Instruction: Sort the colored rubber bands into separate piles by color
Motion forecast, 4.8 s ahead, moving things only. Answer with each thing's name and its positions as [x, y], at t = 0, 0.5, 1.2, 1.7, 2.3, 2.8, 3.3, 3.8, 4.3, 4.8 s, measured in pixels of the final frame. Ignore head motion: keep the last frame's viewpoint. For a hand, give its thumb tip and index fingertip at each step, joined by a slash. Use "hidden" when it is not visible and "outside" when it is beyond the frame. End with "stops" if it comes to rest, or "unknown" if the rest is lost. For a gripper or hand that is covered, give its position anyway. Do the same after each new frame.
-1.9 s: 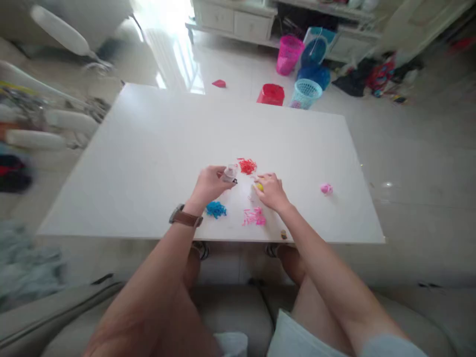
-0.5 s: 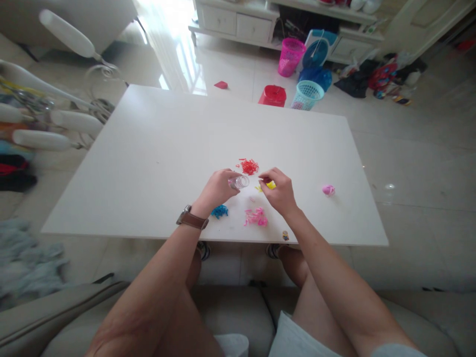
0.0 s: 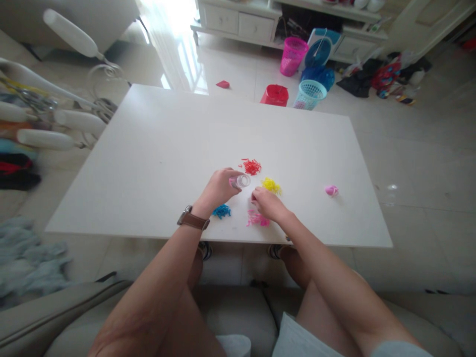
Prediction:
small clear plastic bottle: [240, 181] [241, 182] [243, 185] [248, 190] [248, 187] [239, 174] [237, 174] [237, 174] [239, 176] [251, 190]
bunch of pink rubber bands: [258, 219] [252, 218] [262, 218] [262, 218] [262, 218] [260, 217] [259, 216] [256, 215] [263, 210] [264, 218]
left hand: [239, 189]/[246, 179] [239, 190]/[247, 180] [238, 191]/[248, 185] [245, 197]/[250, 194] [246, 196]/[249, 191] [244, 184]/[243, 176] [242, 183]/[242, 176] [241, 184]/[242, 176] [243, 186]/[245, 177] [250, 196]/[258, 189]
right hand: [254, 201]/[253, 203] [250, 219]/[250, 215] [260, 190]/[262, 192] [255, 187]/[254, 189] [263, 181]/[260, 186] [249, 221]/[248, 224] [258, 220]/[257, 218] [258, 216]/[256, 217] [261, 203]/[260, 202] [264, 189]/[270, 185]

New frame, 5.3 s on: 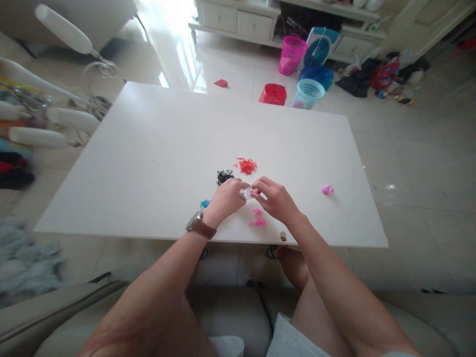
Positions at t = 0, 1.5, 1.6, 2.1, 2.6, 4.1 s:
small clear plastic bottle: [248, 193] [243, 179] [244, 179] [244, 179] [248, 187] [243, 175]
left hand: [242, 196]/[250, 195] [249, 188]/[250, 175] [248, 187]/[251, 175] [247, 184]/[252, 172] [248, 191]/[256, 181] [256, 185]/[253, 178]
right hand: [255, 192]/[251, 194] [256, 212]/[255, 214] [257, 212]/[255, 215] [258, 198]/[255, 198] [258, 183]/[256, 184] [269, 182]/[264, 183]

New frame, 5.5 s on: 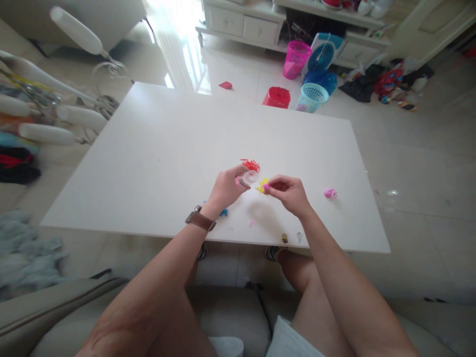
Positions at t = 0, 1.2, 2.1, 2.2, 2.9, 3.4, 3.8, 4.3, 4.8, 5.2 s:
small clear plastic bottle: [248, 179] [260, 183] [278, 178] [278, 178] [267, 184] [264, 193] [261, 194] [245, 205] [239, 206] [241, 211]
bunch of pink rubber bands: [266, 188] [251, 186] [278, 186] [280, 185] [275, 191] [270, 201] [266, 210] [251, 213] [249, 222] [248, 230]
left hand: [249, 187]/[251, 174] [264, 191]/[266, 178] [254, 214]/[256, 218] [262, 193]/[262, 193] [251, 169]/[253, 170] [218, 213]/[223, 206] [219, 204]/[223, 204] [222, 202]/[224, 201] [231, 203]/[235, 203] [234, 207]/[236, 210]
right hand: [264, 188]/[266, 187] [268, 183]/[270, 177] [275, 177]/[280, 172] [274, 179]/[278, 173] [263, 187]/[266, 182] [260, 195]/[263, 190] [257, 196]/[261, 191] [241, 209]/[244, 204] [235, 211]/[239, 207] [234, 214]/[241, 212]

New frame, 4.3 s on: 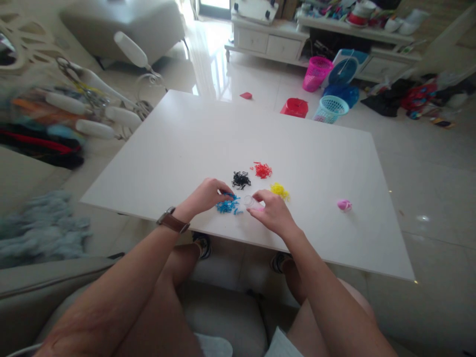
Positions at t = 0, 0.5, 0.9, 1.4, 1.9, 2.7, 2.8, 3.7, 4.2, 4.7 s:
small clear plastic bottle: [254, 204] [249, 204] [250, 209] [250, 210] [249, 210] [250, 211] [249, 211] [249, 209] [248, 205] [254, 190]
bunch of pink rubber bands: [260, 211] [257, 219] [255, 226] [258, 227] [256, 226] [254, 225] [255, 226] [255, 225] [252, 218] [242, 195]
bunch of blue rubber bands: [230, 202] [235, 199] [240, 205] [241, 207] [238, 207] [239, 208] [240, 208] [231, 213] stops
left hand: [233, 198]/[235, 198] [241, 200]/[245, 201] [244, 205]/[245, 208] [241, 205]/[246, 207] [241, 203]/[246, 205] [241, 203]/[243, 201] [241, 202]/[245, 201] [241, 200]/[249, 200] [246, 195]/[251, 194] [224, 174]/[228, 170]
right hand: [249, 208]/[253, 203] [244, 208]/[248, 206] [242, 212]/[249, 210] [244, 211]/[250, 210] [243, 212]/[249, 210] [242, 211]/[249, 209] [242, 211]/[249, 209] [242, 210]/[249, 206] [242, 205]/[249, 201] [254, 194]/[260, 184]

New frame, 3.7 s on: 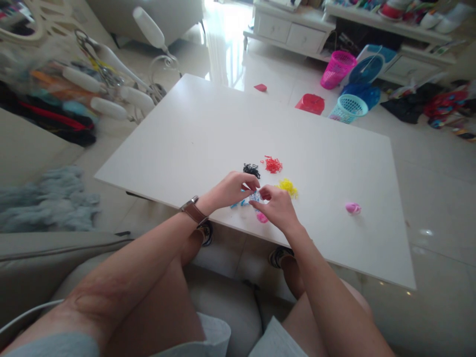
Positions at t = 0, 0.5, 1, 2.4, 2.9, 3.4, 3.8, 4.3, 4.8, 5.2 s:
small clear plastic bottle: [258, 201] [258, 197] [267, 182] [266, 189] [261, 191] [259, 194] stops
bunch of pink rubber bands: [262, 217] [260, 211] [254, 186] [263, 198] [258, 200] hidden hidden hidden hidden hidden
bunch of blue rubber bands: [242, 203] [242, 203] [242, 203] [238, 178] [256, 175] [259, 184] [261, 185] [262, 188] [242, 199] [242, 199]
left hand: [251, 191]/[259, 192] [257, 186]/[262, 186] [238, 163]/[242, 160] [240, 182]/[238, 181] [260, 178]/[255, 175] [256, 184]/[260, 185] [257, 186]/[264, 186] [259, 187]/[260, 188] [258, 189]/[259, 192] [256, 189]/[257, 192]
right hand: [250, 201]/[258, 198] [251, 196]/[258, 193] [267, 186]/[273, 177] [263, 188]/[269, 184] [257, 192]/[261, 187] [255, 194]/[259, 188] [255, 194]/[258, 189] stops

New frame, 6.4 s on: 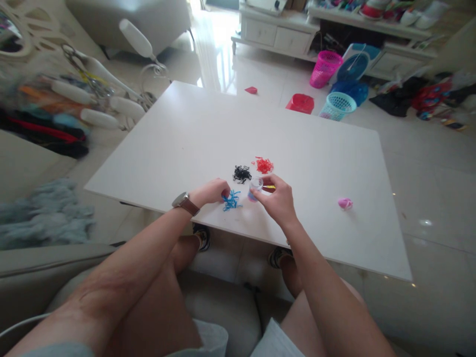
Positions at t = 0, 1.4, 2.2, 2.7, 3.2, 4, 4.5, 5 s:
small clear plastic bottle: [255, 189] [250, 198] [251, 199] [250, 199] [251, 198] [252, 197] [257, 192] [259, 191]
bunch of blue rubber bands: [231, 200] [240, 194] [243, 196] [243, 195] [245, 193] [230, 207] [234, 197] [235, 199]
left hand: [221, 201]/[226, 201] [235, 194]/[240, 195] [241, 194]/[245, 200] [241, 193]/[245, 198] [241, 190]/[249, 195] [245, 191]/[248, 195] [235, 205]/[238, 194] [235, 199]/[238, 201]
right hand: [252, 189]/[257, 184] [244, 199]/[246, 194] [245, 201]/[246, 197] [244, 201]/[246, 197] [245, 198]/[249, 197] [245, 197]/[250, 196] [254, 189]/[259, 186] [255, 189]/[259, 186]

